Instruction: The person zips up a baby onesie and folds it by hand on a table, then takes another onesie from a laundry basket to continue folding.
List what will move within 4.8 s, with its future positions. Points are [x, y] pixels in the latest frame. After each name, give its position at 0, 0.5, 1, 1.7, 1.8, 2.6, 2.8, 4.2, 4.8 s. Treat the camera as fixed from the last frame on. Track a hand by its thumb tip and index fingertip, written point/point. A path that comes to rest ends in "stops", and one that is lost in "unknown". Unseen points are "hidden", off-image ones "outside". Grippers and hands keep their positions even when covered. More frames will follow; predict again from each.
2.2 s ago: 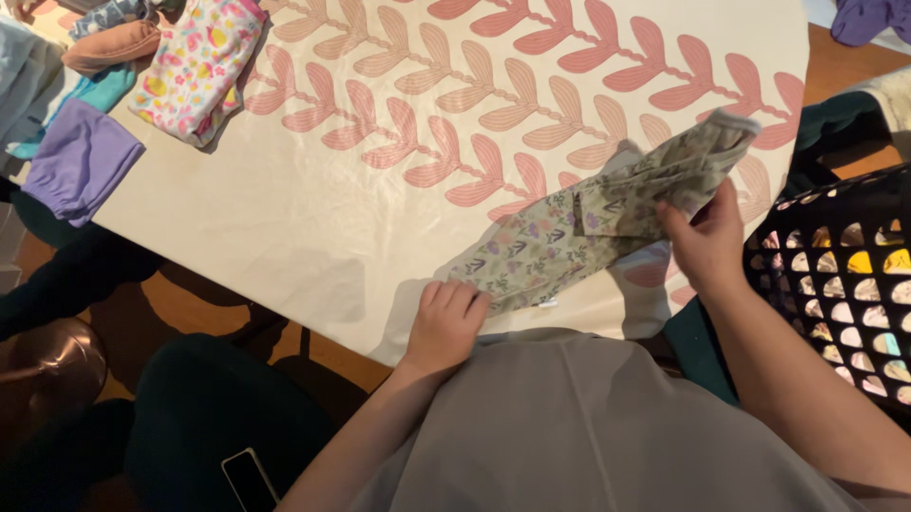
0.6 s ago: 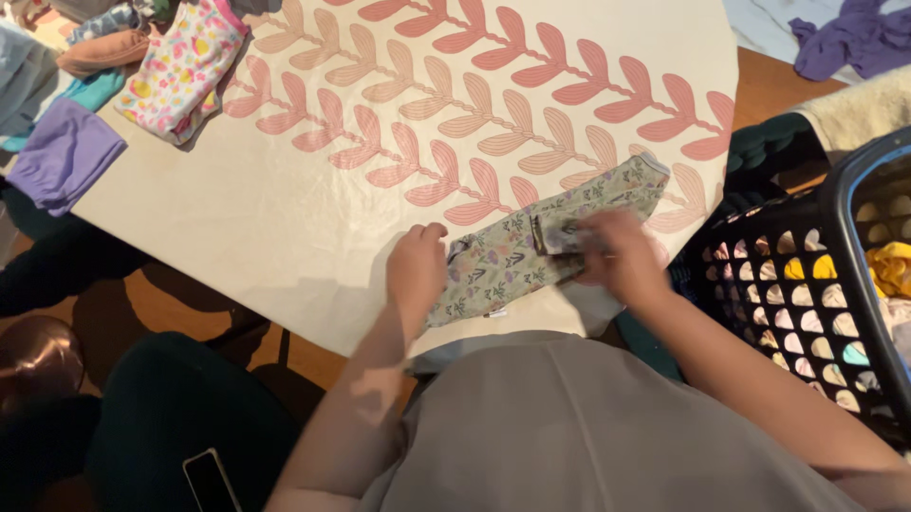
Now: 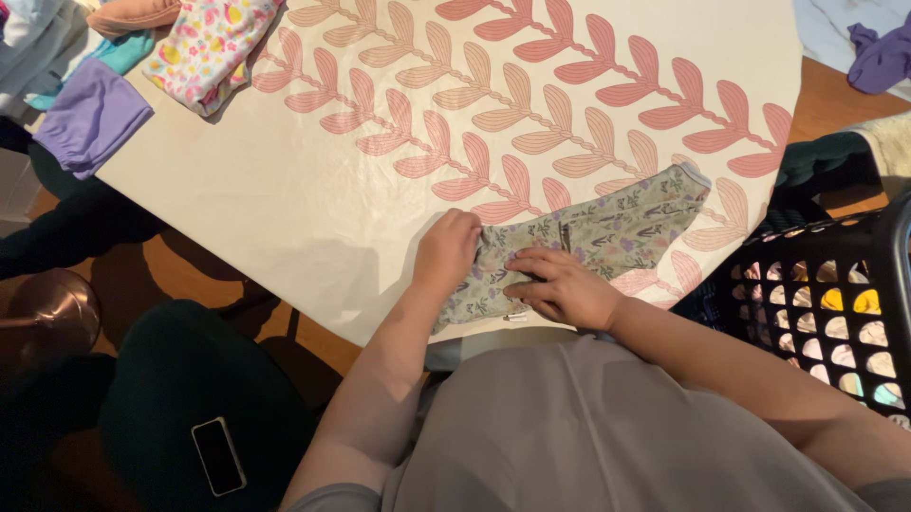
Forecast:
green floral baby onesie: [572, 242] [567, 238] [569, 241] [584, 257] [573, 271] [550, 264] [549, 266] [560, 243] [590, 235]
left hand: [478, 231]/[477, 226] [493, 242]/[483, 248] [494, 231]/[479, 228] [499, 261]/[487, 267] [503, 264]/[490, 268] [502, 265]/[482, 264] [489, 251]/[484, 256] [498, 235]/[495, 211] [581, 281]/[587, 249]
right hand: [531, 302]/[509, 293] [527, 303]/[508, 295] [528, 306]/[508, 296] [518, 244]/[508, 231] [503, 234]/[500, 223] [476, 236]/[490, 228] [477, 220]/[491, 220] [599, 270]/[601, 247] [655, 234]/[678, 225]

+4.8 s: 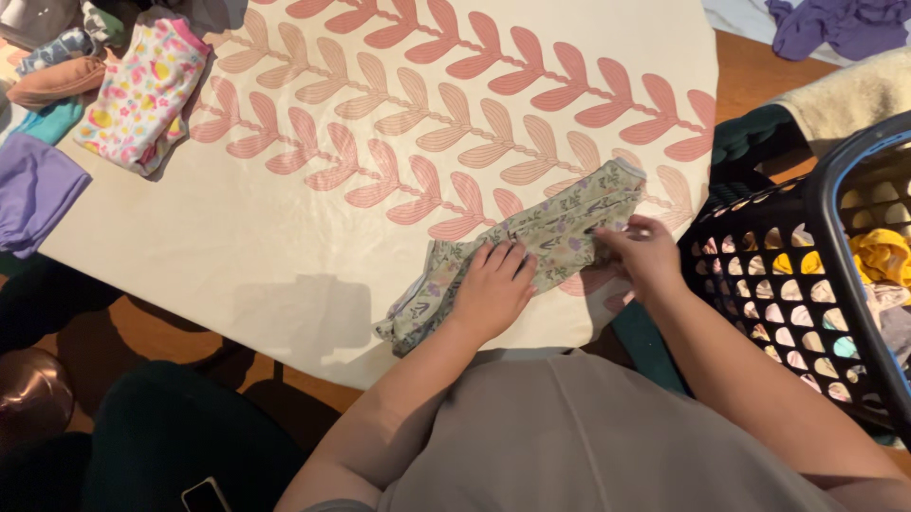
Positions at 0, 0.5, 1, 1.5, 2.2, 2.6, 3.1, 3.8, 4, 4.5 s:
green floral baby onesie: [538, 242] [545, 239] [551, 243] [555, 240] [465, 285] [422, 319] [405, 334] [267, 281] [210, 243] [99, 231]
left hand: [533, 290]/[534, 258] [536, 252]/[534, 231] [531, 223]/[525, 218] [546, 277]/[558, 252] [412, 317]/[405, 288] [394, 318]/[369, 304] [421, 334]/[412, 303] [277, 269]/[274, 257] [256, 283]/[302, 277] [171, 247]/[194, 220]
right hand: [601, 233]/[623, 221] [634, 209]/[670, 177] [622, 208]/[621, 198] [607, 241]/[632, 227] [475, 349]/[450, 306] [478, 327]/[446, 297] [453, 300]/[432, 258] [367, 285]/[363, 268] [313, 255]/[321, 230] [264, 198]/[265, 189]

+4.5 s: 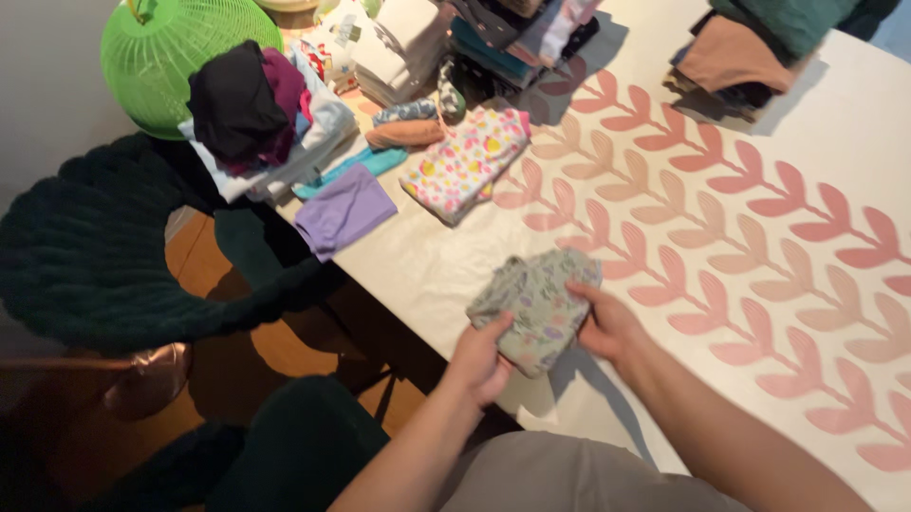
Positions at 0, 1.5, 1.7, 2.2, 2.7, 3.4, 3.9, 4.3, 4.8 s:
green floral baby onesie: [538, 303] [672, 216] stops
left hand: [509, 315]/[516, 293] [768, 359]/[775, 316] outside outside outside outside outside outside [806, 183]/[820, 161]
right hand: [570, 285]/[555, 275] [799, 470]/[838, 465] outside outside outside outside outside outside outside

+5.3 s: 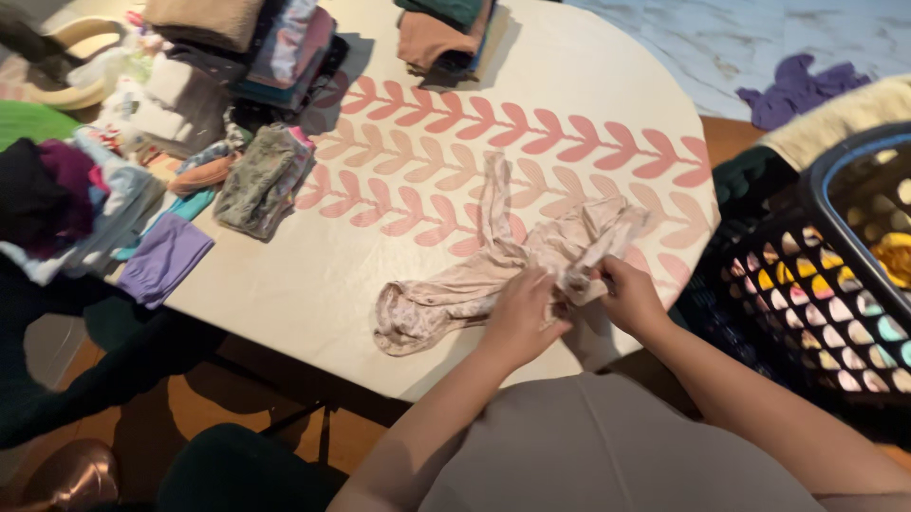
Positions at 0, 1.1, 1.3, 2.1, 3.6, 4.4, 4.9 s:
pale pink patterned baby onesie: [512, 270] [635, 288] [621, 284] [713, 274] [709, 265] [723, 250] [719, 250]
left hand: [560, 325]/[548, 283] [679, 267]/[684, 250] [714, 274]/[704, 254] [721, 281]/[719, 240] [725, 245]/[726, 248] [698, 231]/[707, 210] [680, 216]/[676, 215]
right hand: [607, 290]/[599, 276] [760, 274]/[768, 262] [724, 290]/[734, 275] [756, 281]/[760, 255] [754, 228]/[734, 232] [757, 228]/[746, 219] [738, 227]/[739, 213]

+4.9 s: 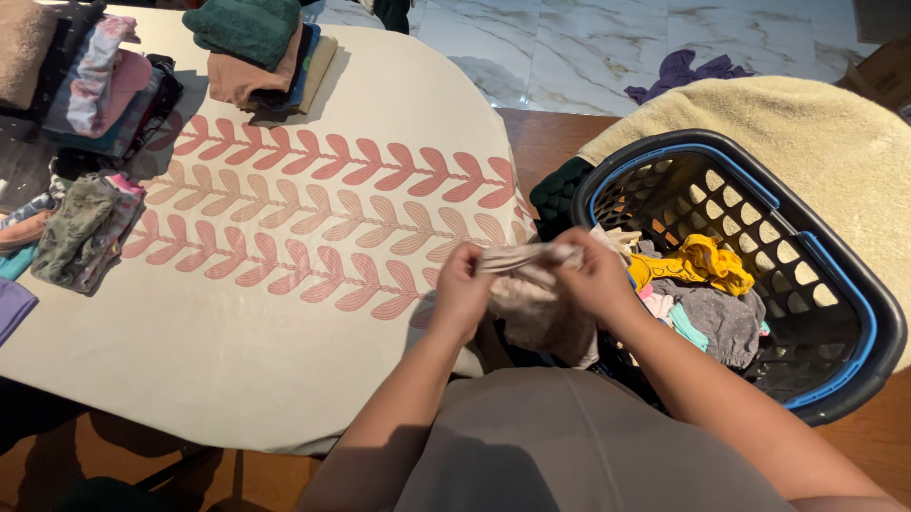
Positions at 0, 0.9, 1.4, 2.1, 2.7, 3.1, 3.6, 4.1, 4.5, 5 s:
pale pink patterned baby onesie: [534, 292] [500, 307] [451, 320] [408, 355] [367, 345] [388, 339] [410, 324] [410, 325] [394, 310] [380, 311]
left hand: [496, 258]/[493, 257] [475, 295]/[466, 265] [432, 302]/[422, 269] [382, 357]/[419, 335] [325, 314]/[356, 291] [373, 309]/[381, 291] [397, 304]/[410, 288] [381, 282]/[413, 265] [313, 269]/[342, 266] [303, 289]/[312, 273]
right hand: [548, 269]/[548, 255] [502, 298]/[503, 278] [454, 281]/[457, 265] [364, 284]/[368, 278] [390, 292]/[380, 290] [409, 284]/[408, 289] [427, 269]/[426, 275] [420, 282]/[422, 288] [494, 189]/[478, 195] [464, 210]/[465, 208]

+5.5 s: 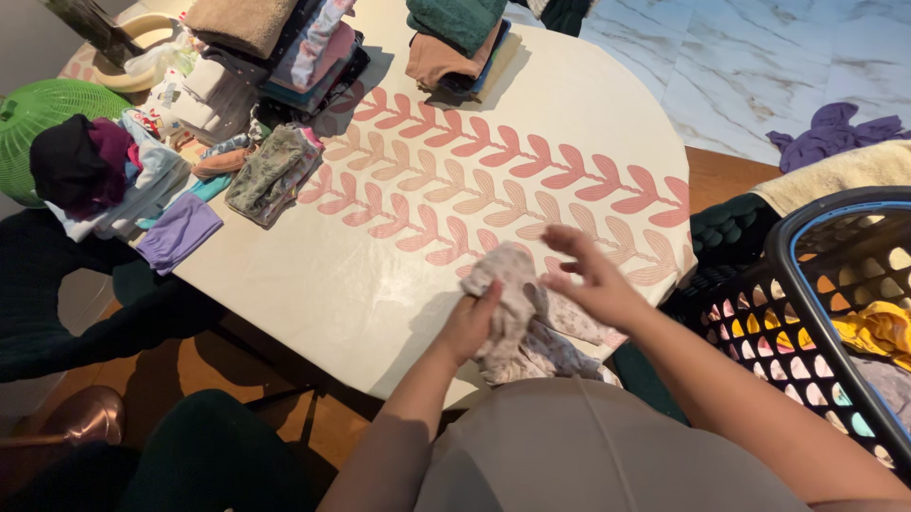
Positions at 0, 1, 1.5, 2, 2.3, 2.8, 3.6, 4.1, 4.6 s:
pale pink patterned baby onesie: [520, 320] [617, 225] [524, 227] [452, 239] [465, 212] [495, 236] [508, 233] stops
left hand: [496, 280]/[510, 279] [538, 224]/[532, 208] [372, 256]/[368, 244] [377, 213]/[353, 195] [411, 288]/[391, 272] [399, 282]/[395, 285] [431, 262]/[423, 259] [384, 262]/[370, 266] [445, 267]/[453, 254]
right hand: [550, 279]/[552, 241] [676, 129]/[656, 122] [647, 168]/[639, 169] [524, 156]/[540, 131] [448, 269]/[442, 238] [613, 221]/[621, 221] [566, 309]/[543, 298] [592, 288]/[582, 287] [465, 287]/[473, 263]

